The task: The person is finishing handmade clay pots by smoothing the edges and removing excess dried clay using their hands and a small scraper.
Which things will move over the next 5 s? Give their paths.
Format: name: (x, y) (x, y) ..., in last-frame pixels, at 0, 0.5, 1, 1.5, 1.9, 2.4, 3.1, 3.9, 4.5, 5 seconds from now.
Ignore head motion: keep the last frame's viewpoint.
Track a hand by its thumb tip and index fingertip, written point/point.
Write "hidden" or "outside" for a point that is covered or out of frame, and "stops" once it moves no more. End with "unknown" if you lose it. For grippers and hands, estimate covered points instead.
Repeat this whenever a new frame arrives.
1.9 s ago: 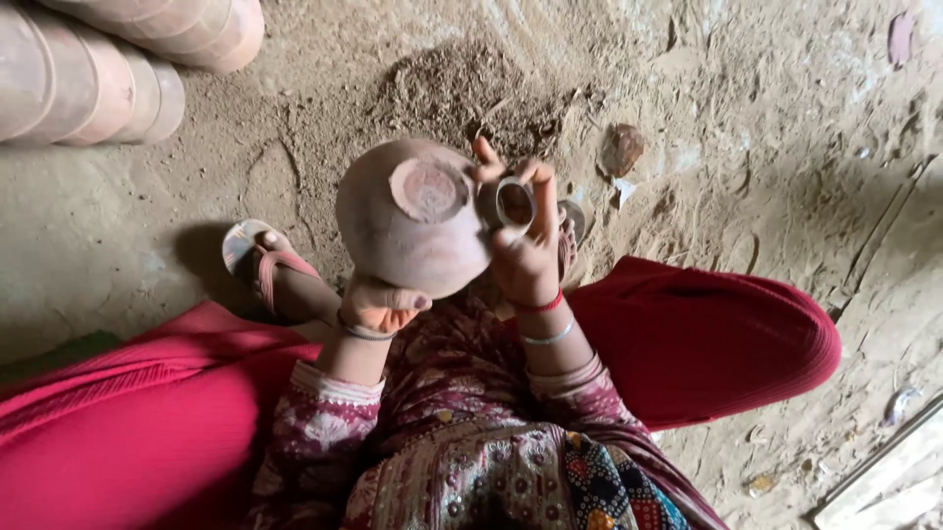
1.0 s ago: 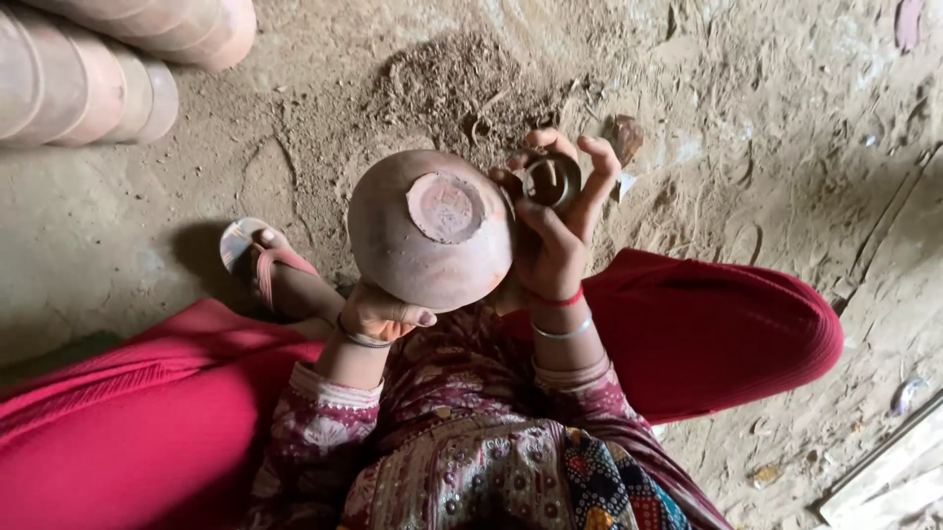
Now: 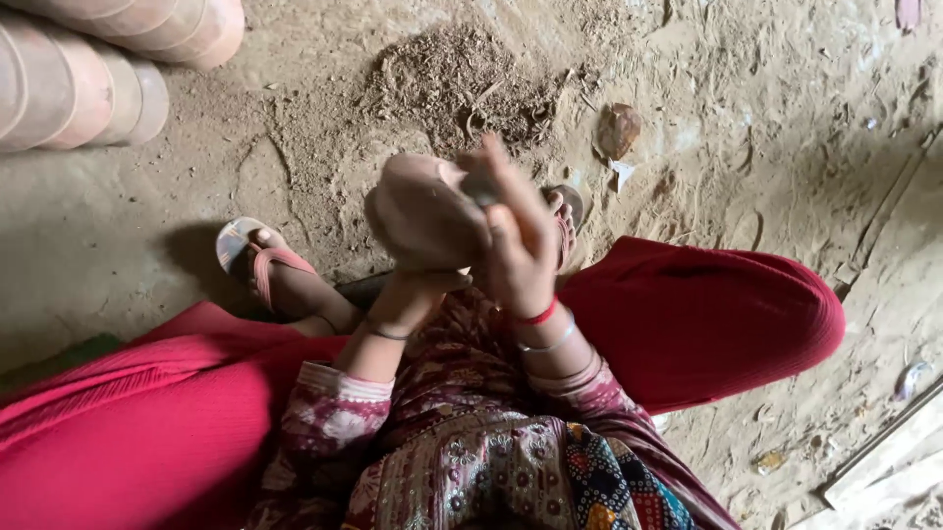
round clay pot: (423, 213) (418, 233) (454, 233) (430, 216) (372, 187) (432, 210) (393, 209) (426, 212) (420, 199) (458, 228)
metal ring scraper: (480, 191) (474, 224) (463, 212) (453, 201) (446, 192) (457, 214) (475, 248) (470, 233) (465, 275) (455, 262)
left hand: (468, 272)/(470, 216) (454, 301)/(471, 253) (458, 313)/(469, 279) (387, 262)/(405, 190) (412, 236)/(415, 214) (423, 278)/(423, 215) (338, 233)/(354, 181) (444, 266)/(459, 230) (402, 251)/(431, 205) (451, 295)/(443, 299)
right hand: (480, 215)/(480, 149) (459, 231)/(447, 179) (493, 163)/(456, 132) (532, 173)/(491, 104) (450, 224)/(445, 153) (486, 149)/(454, 121) (452, 270)/(452, 205) (450, 243)/(453, 204) (447, 274)/(459, 227) (493, 155)/(455, 151)

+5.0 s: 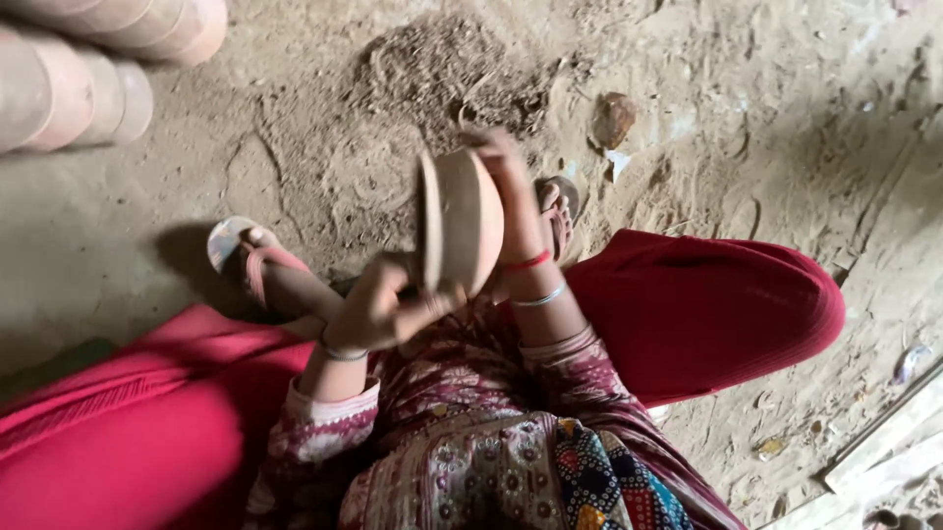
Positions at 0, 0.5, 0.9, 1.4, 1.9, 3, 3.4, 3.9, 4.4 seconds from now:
round clay pot: (458, 224) (417, 178) (436, 225) (421, 203) (420, 195) (393, 224) (395, 231) (405, 247) (404, 240)
metal ring scraper: (455, 257) (447, 247) (442, 247) (436, 247) (430, 247) (492, 216) (478, 210) (504, 253) (500, 245)
left hand: (450, 291)/(442, 295) (349, 190)/(371, 163) (393, 228)/(422, 223) (336, 207)/(370, 177) (366, 209)/(401, 215) (357, 223)/(346, 269) (372, 238)/(367, 267) (353, 247)/(357, 257) (357, 228)/(367, 250)
right hand: (496, 151)/(457, 146) (442, 260)/(452, 207) (483, 169)/(477, 126) (518, 189)/(514, 145) (402, 260)/(450, 200) (486, 246)/(472, 195) (469, 230)/(465, 188) (495, 283)/(472, 234) (492, 273)/(469, 233)

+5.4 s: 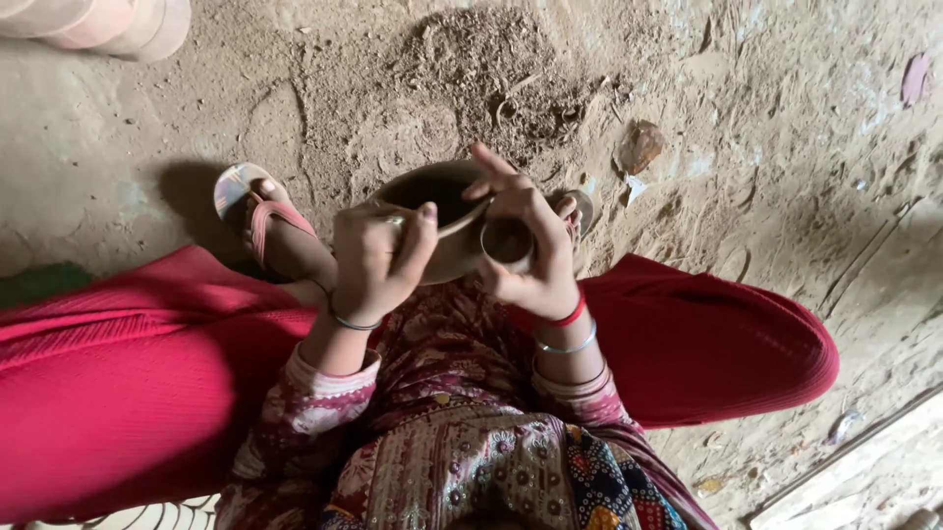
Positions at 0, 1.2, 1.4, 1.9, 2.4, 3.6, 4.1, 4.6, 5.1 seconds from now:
round clay pot: (438, 221) (432, 209) (438, 207) (459, 221) (461, 245) (448, 222) (461, 220) (457, 232) (456, 214)
metal ring scraper: (507, 240) (494, 230) (493, 225) (522, 199) (565, 208) (509, 238) (557, 227) (558, 215) (547, 213)
left hand: (421, 204)/(417, 246) (416, 182)/(406, 229) (426, 190)/(417, 236) (445, 205)/(428, 242) (386, 195)/(372, 240) (404, 189)/(394, 238) (441, 211)/(423, 250) (367, 181)/(379, 230) (408, 168)/(402, 215)
right hand: (480, 268)/(485, 225) (465, 247)/(477, 205) (466, 247)/(477, 213) (506, 210)/(502, 184) (605, 182)/(547, 191) (505, 234)/(515, 201) (527, 247)/(528, 212) (544, 239)/(543, 200) (518, 243)/(517, 209)

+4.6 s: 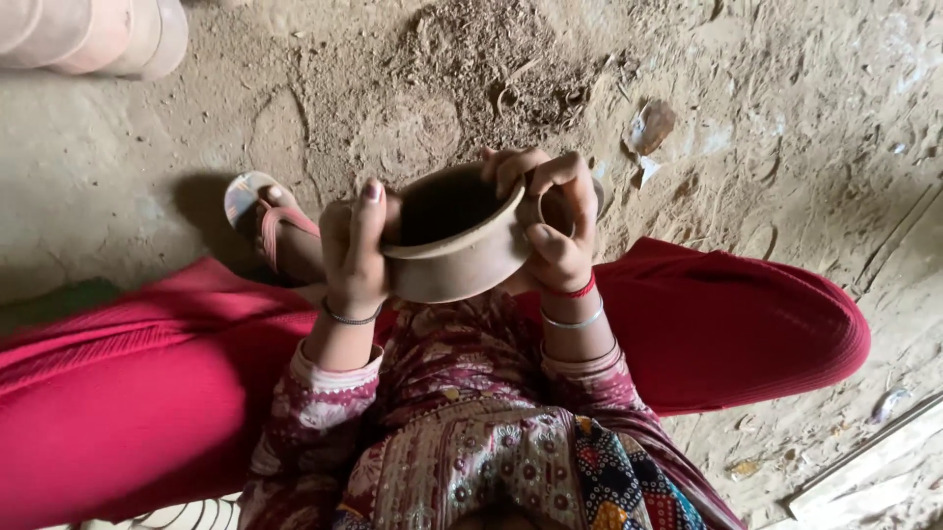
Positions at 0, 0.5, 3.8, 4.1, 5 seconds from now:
round clay pot: (454, 231) (450, 217) outside stops
metal ring scraper: (556, 211) (544, 209) (525, 197) (516, 200) hidden
round clay pot: hidden hidden hidden (376, 142) (464, 158)
left hand: (366, 185)/(382, 233) (408, 170)/(405, 217) unknown
right hand: (541, 236)/(539, 195) (516, 240)/(514, 207) (521, 216)/(522, 176) (517, 208)/(512, 178) (511, 173)/(523, 157)

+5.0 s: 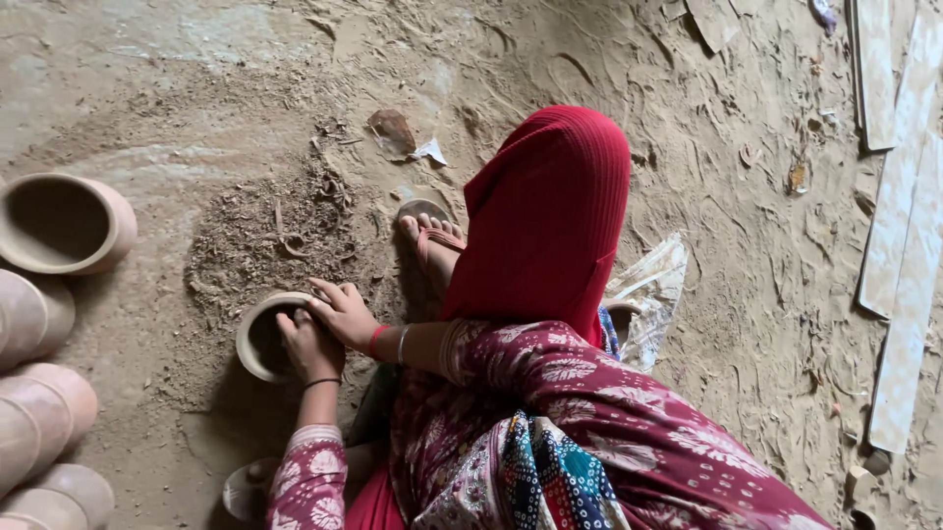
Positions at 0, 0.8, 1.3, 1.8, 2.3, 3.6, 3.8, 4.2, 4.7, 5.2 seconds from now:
metal ring scraper: hidden hidden hidden hidden hidden hidden hidden hidden (246, 264) (227, 414)
round clay pot: (280, 337) (280, 340) (297, 294) (301, 302) (315, 271) (297, 288) (304, 292) (246, 288) (238, 340) (202, 407)
left hand: (321, 309)/(309, 310) (344, 315)/(328, 295) (324, 309)/(302, 287) (356, 293)/(347, 272) (342, 301)/(332, 287) (362, 293)/(352, 275) (348, 291)/(335, 277) (263, 272)/(267, 274) (207, 373)/(245, 366) (197, 412)/(248, 419)
right hand: (312, 304)/(311, 280) (248, 341)/(224, 340) (268, 275)/(245, 255) (285, 267)/(271, 242) (259, 312)/(232, 298) (248, 287)/(235, 270) (284, 356)/(263, 358) (268, 251)/(263, 248) (241, 249)/(211, 237) (228, 440)/(183, 387)

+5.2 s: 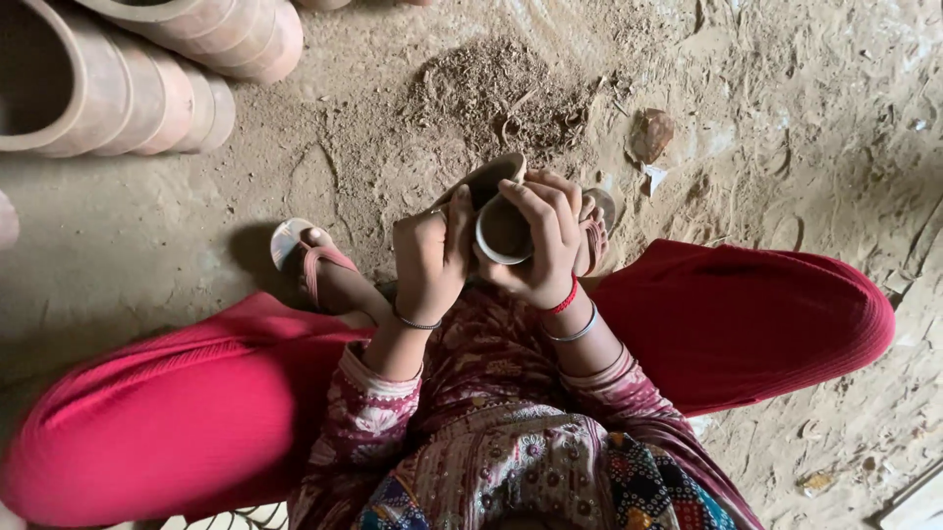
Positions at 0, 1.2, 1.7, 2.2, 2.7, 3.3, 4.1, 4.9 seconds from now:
metal ring scraper: (505, 230) (490, 247) (475, 244) (501, 234) (529, 223) (483, 260) (522, 253) (550, 193)
round clay pot: (479, 199) (424, 193) (448, 191) (484, 200) (479, 212) (430, 186) (465, 202) (459, 206)
left hand: (464, 195)/(464, 235) (338, 169)/(372, 201) (384, 172)/(406, 202) (404, 192)/(412, 232) (473, 217)/(453, 239) (379, 189)/(391, 231) (380, 187)/(421, 193) (370, 189)/(416, 168)
right hand: (477, 243)/(511, 180) (461, 260)/(492, 207) (443, 263)/(479, 198) (559, 157)/(531, 134) (514, 242)/(542, 172) (461, 293)/(488, 219) (491, 263)/(520, 205) (547, 221)/(543, 157)

